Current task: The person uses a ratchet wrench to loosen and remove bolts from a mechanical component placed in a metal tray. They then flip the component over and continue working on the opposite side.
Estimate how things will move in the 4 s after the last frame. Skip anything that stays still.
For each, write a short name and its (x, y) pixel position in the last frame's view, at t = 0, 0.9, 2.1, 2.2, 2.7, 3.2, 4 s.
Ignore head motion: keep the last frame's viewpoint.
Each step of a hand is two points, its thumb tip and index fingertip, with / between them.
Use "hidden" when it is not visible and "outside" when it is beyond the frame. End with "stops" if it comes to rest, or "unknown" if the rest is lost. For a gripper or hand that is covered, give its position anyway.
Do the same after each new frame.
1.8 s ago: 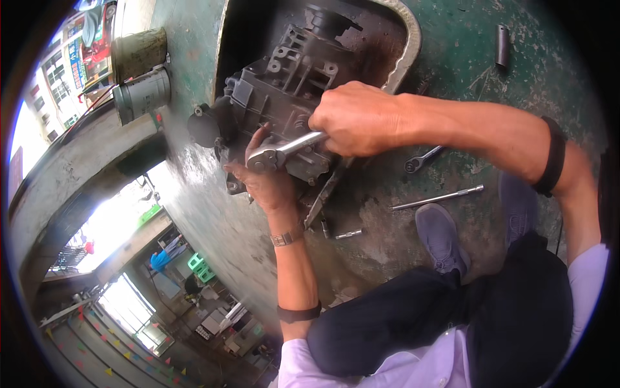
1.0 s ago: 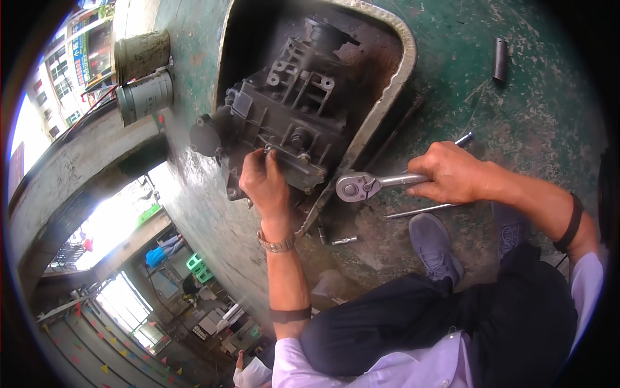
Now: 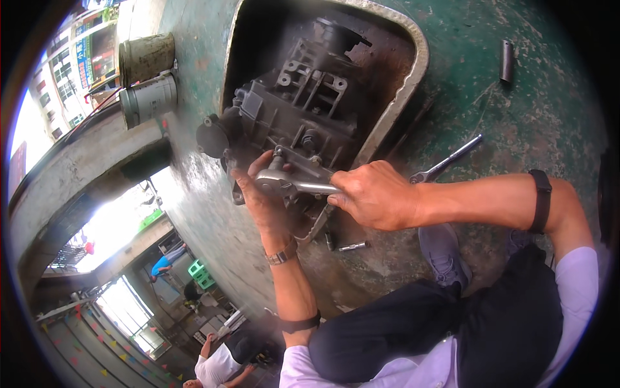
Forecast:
large chrome ratchet wrench: (322, 188) (309, 190) (302, 100) (320, 119) (328, 188) (345, 143) (343, 156)
left hand: (231, 171)/(272, 154) (275, 157)/(278, 153) (262, 156)/(286, 151) (260, 156)/(285, 150) (284, 139)/(286, 148) (260, 145)/(282, 156) (278, 138)/(293, 142)
right hand: (335, 199)/(349, 192) (322, 209)/(334, 206) (293, 26)/(320, 41) (342, 60)/(366, 73) (370, 224)/(373, 215) (397, 138)/(404, 129) (399, 164)/(409, 163)

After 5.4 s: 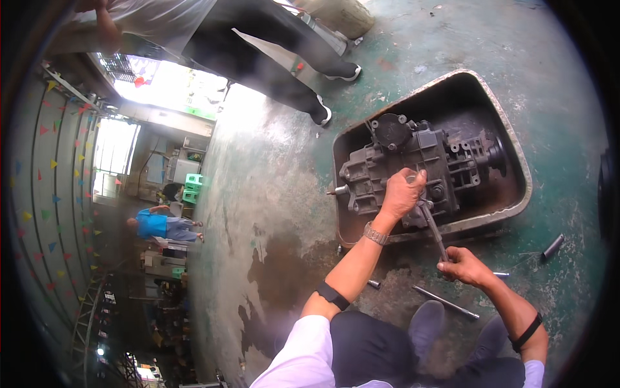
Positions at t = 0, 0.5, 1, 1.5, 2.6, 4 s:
left hand: (425, 171)/(418, 179) (423, 172)/(418, 181) (424, 171)/(418, 178) (350, 171)/(370, 174) (424, 176)/(417, 174) (431, 173)/(419, 179)

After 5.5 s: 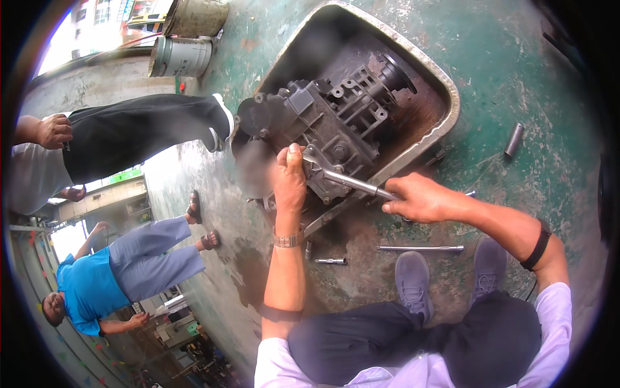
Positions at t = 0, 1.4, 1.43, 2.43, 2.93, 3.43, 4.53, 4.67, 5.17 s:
large chrome ratchet wrench: (351, 181) (342, 123) (348, 128) (353, 181) (341, 120) (335, 194) (346, 134) (345, 182) (335, 119)
left hand: (292, 142)/(307, 148) (278, 147)/(307, 152) (280, 147)/(307, 152) (292, 143)/(312, 147) (283, 150)/(309, 149) (287, 145)/(309, 147) (276, 154)/(305, 149) stops
right hand: (387, 208)/(393, 199) (390, 95)/(389, 92) (398, 116)/(398, 112) (384, 208)/(392, 204) (384, 91)/(380, 91) (356, 229)/(361, 224) (386, 127)/(386, 123) (374, 203)/(378, 198) (387, 104)/(384, 103)

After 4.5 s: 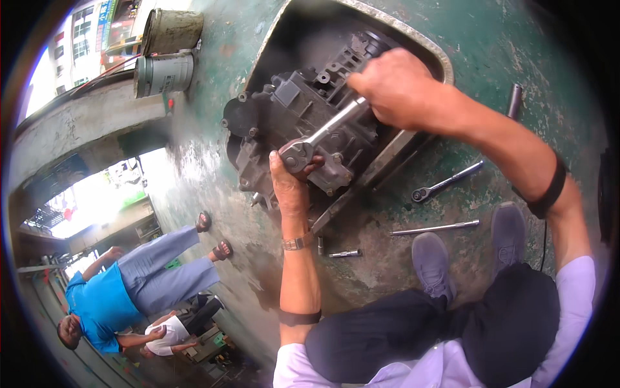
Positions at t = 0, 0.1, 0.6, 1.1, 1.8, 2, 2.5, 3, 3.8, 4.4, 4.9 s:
large chrome ratchet wrench: (339, 119) (346, 170) (324, 106) (346, 166) (349, 149) (319, 112) (426, 147) (439, 188) (443, 195) stops
small steel bolt: hidden hidden hidden hidden hidden hidden (302, 144) (298, 142) (298, 144) (299, 143) (282, 149)
left hand: (270, 152)/(299, 142) (271, 148)/(300, 141) (268, 151)/(301, 140) (271, 149)/(300, 138) (268, 149)/(302, 140) (265, 150)/(301, 138) (307, 152)/(301, 137) (300, 143)/(294, 149) (301, 142)/(292, 146) (302, 138)/(297, 145) (287, 145)/(286, 148)
right hand: (379, 106)/(379, 101) (380, 187)/(383, 182) (377, 81)/(373, 80) (376, 178)/(382, 171) (363, 159)/(369, 148) (353, 114)/(353, 104) (441, 166)/(447, 158) (451, 202)/(457, 194) (450, 212)/(461, 207) stops

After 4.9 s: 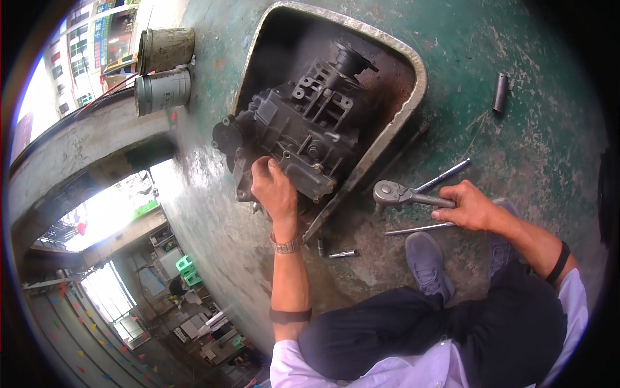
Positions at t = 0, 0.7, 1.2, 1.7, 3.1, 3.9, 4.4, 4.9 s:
large chrome ratchet wrench: (426, 199) (446, 212) (449, 215) (455, 213) (449, 221) stops
small steel bolt: (270, 162) (382, 90) hidden hidden hidden hidden hidden hidden
small steel bolt: hidden (276, 173) (276, 173) (276, 173) (293, 187) stops
left hand: (274, 159)/(274, 161) (384, 111)/(383, 104) (398, 97)/(398, 97) (390, 102)/(388, 92) (295, 191)/(287, 186) (296, 192)/(290, 191) (295, 192)/(289, 186) (295, 187)/(295, 200)
right hand: (435, 216)/(448, 211) (455, 223)/(467, 219) (456, 227)/(466, 223) (462, 226)/(474, 223) (459, 236)/(468, 227) stops

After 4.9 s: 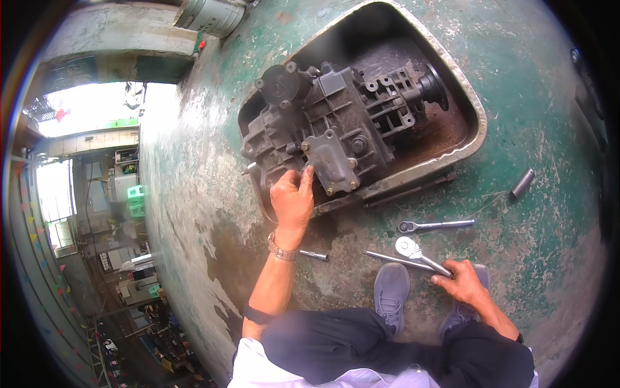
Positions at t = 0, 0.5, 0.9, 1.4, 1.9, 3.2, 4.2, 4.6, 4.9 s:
large chrome ratchet wrench: (431, 263) (431, 263) (432, 261) (431, 262) (431, 261) (432, 261) (357, 180) (352, 175) (333, 160)
left hand: (311, 169)/(303, 182) (312, 168)/(302, 170) (316, 163)/(305, 168) (315, 167)/(303, 164) (311, 165)/(301, 171) (313, 166)/(305, 177) (301, 172)/(313, 166) (296, 172)/(315, 165) (294, 181)/(315, 166)
right hand: (435, 280)/(445, 276) (436, 279)/(446, 276) (436, 279)/(446, 275) (436, 279)/(444, 274) (435, 278)/(445, 274) (436, 279)/(445, 273) (376, 184)/(384, 173) (375, 177)/(371, 163) (353, 160)/(363, 148)

